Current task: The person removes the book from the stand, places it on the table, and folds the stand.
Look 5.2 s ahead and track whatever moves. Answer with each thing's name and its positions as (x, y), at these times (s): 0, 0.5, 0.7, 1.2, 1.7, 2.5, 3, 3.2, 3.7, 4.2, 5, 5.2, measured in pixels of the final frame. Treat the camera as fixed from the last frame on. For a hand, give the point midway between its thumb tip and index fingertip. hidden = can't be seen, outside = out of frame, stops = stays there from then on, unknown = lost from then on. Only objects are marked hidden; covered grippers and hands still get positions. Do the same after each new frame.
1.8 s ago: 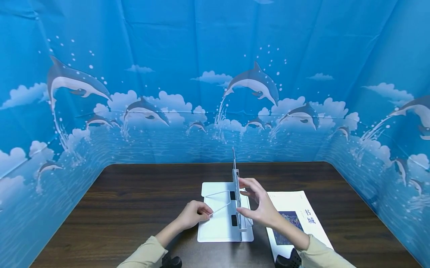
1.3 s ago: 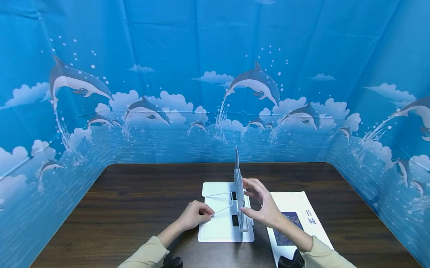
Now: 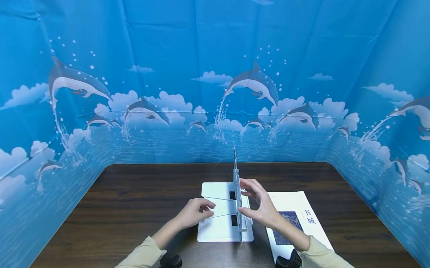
white folding book stand with space cartoons: (233, 205) (232, 205) (231, 205) (227, 203) (221, 202) (219, 203) (219, 206) (219, 208) stops
left hand: (210, 210) (220, 189) (222, 187) (216, 189) (207, 192) (191, 200) (186, 210) (185, 214) (181, 220) (180, 226) stops
right hand: (233, 193) (230, 193) (228, 193) (217, 196) (209, 199) (228, 201) (239, 205) (241, 208) stops

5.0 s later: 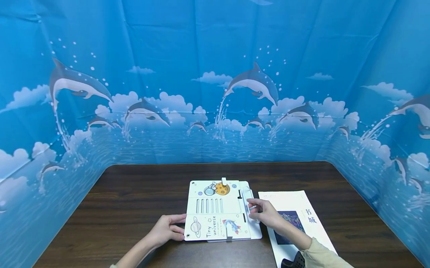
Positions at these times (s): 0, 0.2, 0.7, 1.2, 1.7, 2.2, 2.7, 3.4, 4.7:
right hand: (243, 208) (242, 208) (243, 208) (244, 210) (243, 211) (240, 212) (239, 214) (238, 215) (230, 215)

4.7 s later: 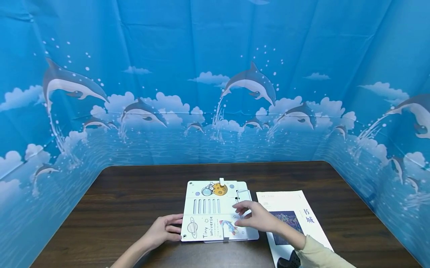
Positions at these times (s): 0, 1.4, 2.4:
right hand: (228, 216) (219, 217) (218, 181)

